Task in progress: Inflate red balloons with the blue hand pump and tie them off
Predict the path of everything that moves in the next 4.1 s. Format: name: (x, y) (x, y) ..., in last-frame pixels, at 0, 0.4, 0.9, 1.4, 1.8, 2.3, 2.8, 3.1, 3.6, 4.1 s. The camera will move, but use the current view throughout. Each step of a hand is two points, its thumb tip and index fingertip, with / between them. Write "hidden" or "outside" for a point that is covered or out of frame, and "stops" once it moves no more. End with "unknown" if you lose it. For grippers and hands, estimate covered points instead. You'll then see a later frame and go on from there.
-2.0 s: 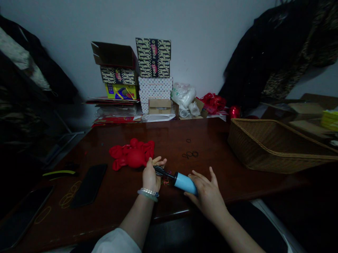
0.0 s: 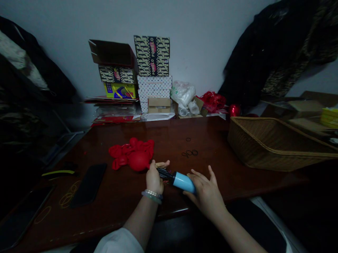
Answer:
red balloon: (138, 161) (128, 161) (124, 159) (136, 160) (133, 159) (121, 158) (134, 161) (136, 161) (119, 158) (132, 161)
left hand: (155, 161)/(162, 163) (145, 159)/(147, 165) (142, 156)/(147, 155) (153, 159)/(155, 167) (150, 156)/(151, 166) (138, 154)/(139, 163) (152, 158)/(151, 168) (153, 157)/(154, 169) (136, 152)/(137, 164) (151, 158)/(150, 169)

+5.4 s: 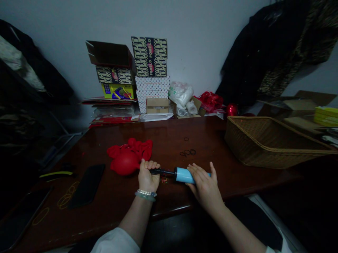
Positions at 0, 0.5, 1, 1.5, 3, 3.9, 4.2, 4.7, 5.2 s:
red balloon: (126, 163) (132, 166) (114, 165) (132, 167) (129, 167) (130, 166) (128, 167) (111, 166) (127, 168)
left hand: (145, 157)/(146, 168) (149, 161)/(151, 169) (134, 157)/(134, 165) (151, 161)/(153, 171) (149, 160)/(150, 169) (150, 160)/(151, 169) (148, 159)/(150, 169) (132, 158)/(133, 166) (149, 161)/(150, 170)

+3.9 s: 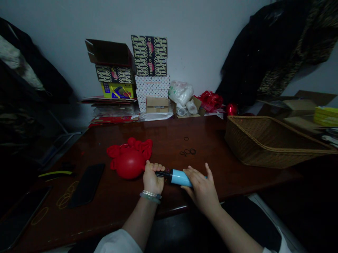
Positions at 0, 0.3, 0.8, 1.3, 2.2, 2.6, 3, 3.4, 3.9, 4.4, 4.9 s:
blue hand pump: (178, 177) (177, 176) (183, 174) (179, 178) (186, 173) (182, 176) (179, 176) (182, 173) (183, 174) (178, 175) (184, 173)
red balloon: (130, 165) (128, 166) (111, 166) (127, 168) (115, 165) (123, 166) (126, 167) (111, 164) (121, 166) (122, 163) (111, 163)
left hand: (150, 160)/(151, 169) (148, 159)/(150, 169) (132, 157)/(132, 165) (149, 161)/(150, 170) (135, 157)/(137, 165) (145, 159)/(146, 169) (147, 158)/(150, 168) (134, 156)/(135, 165) (144, 158)/(145, 169) (145, 156)/(147, 167) (132, 156)/(134, 165)
right hand: (184, 182)/(183, 171) (183, 182)/(182, 170) (190, 180)/(189, 167) (184, 184)/(183, 172) (192, 180)/(191, 167) (188, 181)/(187, 169) (184, 181)/(183, 169) (188, 179)/(187, 166) (188, 179)/(187, 168) (183, 181)/(183, 168) (190, 178)/(190, 166)

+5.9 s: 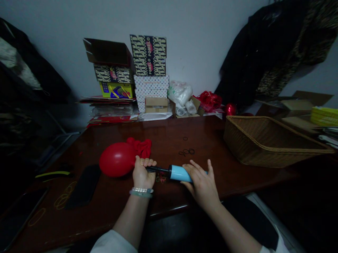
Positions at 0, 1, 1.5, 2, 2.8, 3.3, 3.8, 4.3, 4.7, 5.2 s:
blue hand pump: (177, 173) (178, 175) (180, 171) (184, 172) (177, 173) (183, 172) (179, 174) (185, 170) (184, 172) (178, 174)
red balloon: (117, 160) (126, 166) (115, 163) (114, 164) (117, 165) (114, 167) (123, 169) (102, 168) (109, 169) (124, 167)
left hand: (140, 155)/(141, 165) (148, 159)/(151, 169) (136, 155)/(138, 164) (137, 157)/(138, 166) (139, 158)/(142, 166) (137, 158)/(139, 167) (147, 159)/(151, 169) (127, 156)/(129, 165) (135, 158)/(137, 167) (147, 159)/(150, 169)
right hand: (183, 179)/(183, 166) (183, 179)/(182, 168) (186, 177)/(186, 164) (189, 177)/(189, 166) (184, 178)/(183, 166) (189, 177)/(189, 164) (185, 180)/(184, 167) (191, 175)/(190, 163) (190, 176)/(189, 165) (184, 179)/(183, 167)

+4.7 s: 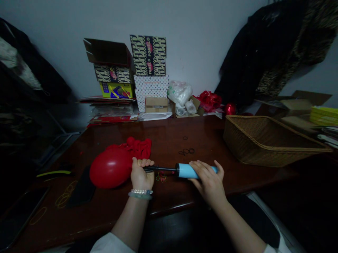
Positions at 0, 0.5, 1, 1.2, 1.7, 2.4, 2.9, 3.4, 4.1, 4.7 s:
red balloon: (110, 169) (126, 167) (112, 165) (106, 167) (116, 167) (114, 166) (113, 164) (125, 166) (108, 167) (124, 166)
left hand: (136, 157)/(138, 166) (148, 158)/(151, 168) (134, 156)/(137, 165) (130, 155)/(133, 164) (140, 157)/(142, 166) (139, 156)/(142, 165) (134, 155)/(139, 164) (147, 159)/(154, 167) (132, 157)/(137, 165) (147, 159)/(153, 169)
right hand: (190, 175)/(190, 164) (184, 178)/(184, 166) (189, 175)/(188, 163) (192, 175)/(191, 162) (190, 177)/(188, 165) (187, 178)/(186, 165) (194, 176)/(193, 163) (185, 180)/(184, 167) (193, 177)/(192, 164) (185, 180)/(184, 167)

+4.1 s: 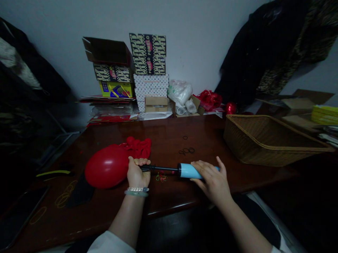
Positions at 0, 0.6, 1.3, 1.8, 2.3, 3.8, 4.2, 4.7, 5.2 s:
blue hand pump: (186, 171) (179, 174) (189, 169) (179, 174) (187, 169) (184, 170) (186, 169) (179, 173) (187, 169)
red balloon: (107, 167) (123, 166) (107, 167) (123, 166) (106, 166) (106, 166) (108, 166) (118, 166) (102, 166)
left hand: (131, 156)/(136, 164) (146, 159)/(152, 169) (133, 157)/(136, 165) (150, 160)/(153, 170) (133, 155)/(136, 164) (133, 155)/(135, 163) (135, 155)/(137, 166) (144, 158)/(148, 168) (130, 155)/(132, 164)
right hand: (193, 177)/(192, 163) (185, 180)/(184, 167) (195, 175)/(194, 163) (185, 179)/(184, 167) (194, 176)/(193, 162) (191, 176)/(190, 162) (192, 176)/(192, 163) (185, 179)/(184, 166) (195, 175)/(194, 162)

